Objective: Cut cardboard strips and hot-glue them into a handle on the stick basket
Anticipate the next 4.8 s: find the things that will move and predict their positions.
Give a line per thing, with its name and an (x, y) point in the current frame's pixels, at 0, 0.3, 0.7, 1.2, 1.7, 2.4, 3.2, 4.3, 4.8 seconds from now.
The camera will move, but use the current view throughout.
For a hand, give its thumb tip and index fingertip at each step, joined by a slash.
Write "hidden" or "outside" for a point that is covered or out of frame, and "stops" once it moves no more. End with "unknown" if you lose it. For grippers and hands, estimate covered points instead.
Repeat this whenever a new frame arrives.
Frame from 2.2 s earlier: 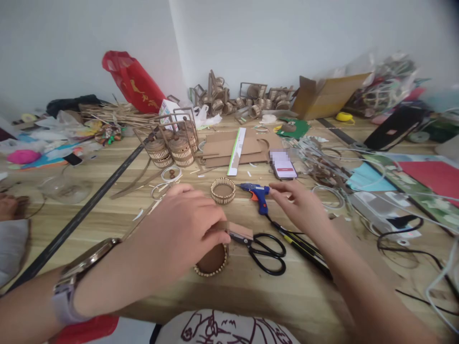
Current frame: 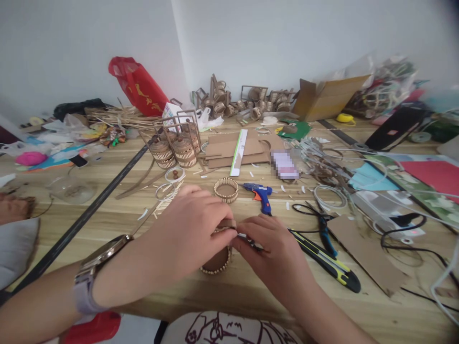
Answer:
stick basket with cardboard handle: (217, 257) (215, 262) (207, 254) (213, 270) (215, 275) (212, 279) (213, 288) (208, 291) (220, 272)
left hand: (230, 227)/(223, 234) (233, 226)/(224, 231) (217, 213)/(217, 207) (237, 233)/(242, 232) (239, 235)/(230, 244) (241, 244)/(239, 246) (239, 237)/(254, 237) (232, 246)/(247, 241) (164, 208)/(177, 202)
right hand: (231, 233)/(231, 242) (231, 235)/(236, 242) (238, 226)/(243, 242) (234, 231)/(243, 246) (234, 233)/(239, 246) (240, 243)/(231, 244) (239, 241)/(232, 242) (239, 253)/(233, 250) (262, 256)/(256, 251)

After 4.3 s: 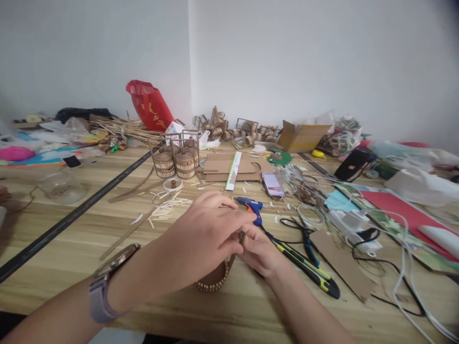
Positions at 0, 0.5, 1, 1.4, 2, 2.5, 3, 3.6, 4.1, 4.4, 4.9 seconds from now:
stick basket with cardboard handle: (214, 273) (223, 261) (220, 266) (221, 263) (213, 260) (210, 258) (209, 258) (207, 262) (205, 263) (205, 261) (217, 263)
left hand: (237, 233)/(250, 228) (188, 193)/(195, 192) (210, 220)/(206, 247) (204, 220)/(206, 233) (255, 238)/(258, 237) (256, 239)/(263, 239) (252, 239)/(258, 236) (252, 239)/(257, 237) (250, 239)/(257, 238) (252, 239)/(257, 235) (199, 294)/(207, 276)
right hand: (243, 239)/(234, 244) (261, 242)/(254, 245) (262, 234)/(250, 240) (262, 223)/(253, 242) (253, 239)/(248, 233) (253, 239)/(252, 239) (251, 238)/(249, 232) (257, 233)/(255, 239) (258, 231)/(255, 230) (252, 233)/(249, 232) (261, 224)/(247, 223)

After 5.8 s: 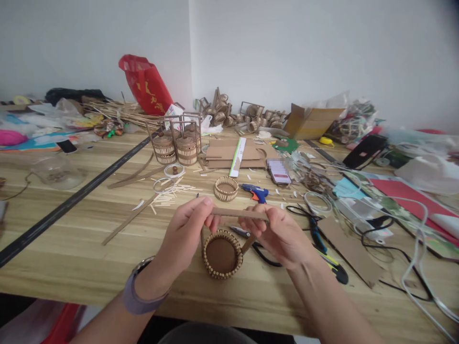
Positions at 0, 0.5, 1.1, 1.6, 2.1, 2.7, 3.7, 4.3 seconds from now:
stick basket with cardboard handle: (223, 249) (224, 251) (221, 251) (222, 252) (220, 253) (220, 254) (222, 254) (217, 259)
left hand: (208, 198)/(204, 226) (209, 197)/(203, 226) (210, 198)/(207, 227) (261, 196)/(240, 214) (269, 214)/(250, 240) (267, 216)/(254, 243) (235, 191)/(223, 210) (222, 214)/(207, 233)
right hand: (270, 212)/(260, 235) (268, 220)/(255, 236) (267, 221)/(257, 235) (267, 219)/(255, 237) (265, 220)/(255, 235) (265, 221)/(256, 234) (284, 202)/(251, 219) (255, 207)/(264, 231)

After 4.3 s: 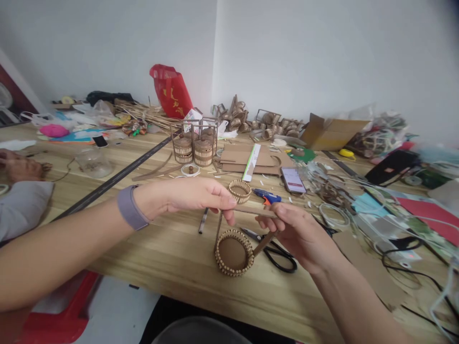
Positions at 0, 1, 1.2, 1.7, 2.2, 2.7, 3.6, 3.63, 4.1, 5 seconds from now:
stick basket with cardboard handle: (235, 247) (236, 249) (236, 249) (229, 245) (227, 245) (226, 245) (228, 243) (228, 243) (227, 244) (236, 246)
left hand: (243, 209)/(227, 225) (241, 207)/(226, 222) (241, 204)/(226, 216) (272, 239)/(271, 222) (281, 219)/(285, 219) (283, 220)/(287, 218) (283, 224)/(288, 223) (283, 224)/(289, 223) (282, 226)/(286, 224) (220, 230)/(219, 224)
right hand: (274, 205)/(280, 230) (275, 207)/(270, 226) (275, 208)/(272, 226) (271, 229)/(268, 229) (271, 227)/(269, 231) (272, 227)/(273, 232) (277, 231)/(262, 228) (277, 231)/(262, 227) (275, 232)/(258, 221) (265, 235)/(258, 232)

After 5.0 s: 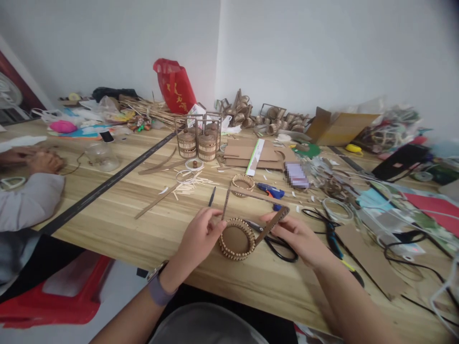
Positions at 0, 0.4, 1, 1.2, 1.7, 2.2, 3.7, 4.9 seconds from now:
round stick-covered ring: (242, 185) (242, 185) (246, 208) (243, 216) (239, 225) (237, 226) (235, 222) (237, 222)
left hand: (224, 220)/(223, 215) (228, 221)/(230, 222) (225, 228)/(224, 216) (229, 242)/(219, 209) (235, 257)/(216, 204) (230, 250)/(221, 205) (238, 248)/(224, 203) (236, 194)/(238, 174)
right hand: (268, 224)/(261, 222) (250, 197)/(245, 192) (265, 215)/(260, 215) (264, 222)/(258, 224) (261, 224)/(255, 228) (259, 225)/(255, 229) (240, 236)/(240, 241) (274, 197)/(275, 193)

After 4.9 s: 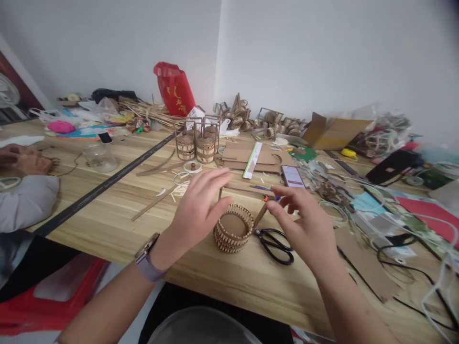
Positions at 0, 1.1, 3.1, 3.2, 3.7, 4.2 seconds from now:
stick basket with cardboard handle: (233, 234) (233, 171) (225, 166) (224, 166) (215, 164) (214, 163)
round stick-covered ring: (234, 225) (233, 164) (225, 160) (224, 160) (214, 158) (214, 157)
left hand: (233, 197)/(235, 178) (243, 136)/(246, 140) (235, 137)/(229, 139) (232, 137)/(227, 139) (225, 137)/(217, 139) (223, 135)/(216, 139)
right hand: (270, 200)/(271, 197) (272, 209)/(265, 209) (263, 230)/(255, 228) (263, 230)/(255, 228) (260, 231)/(253, 229) (231, 177)/(232, 171)

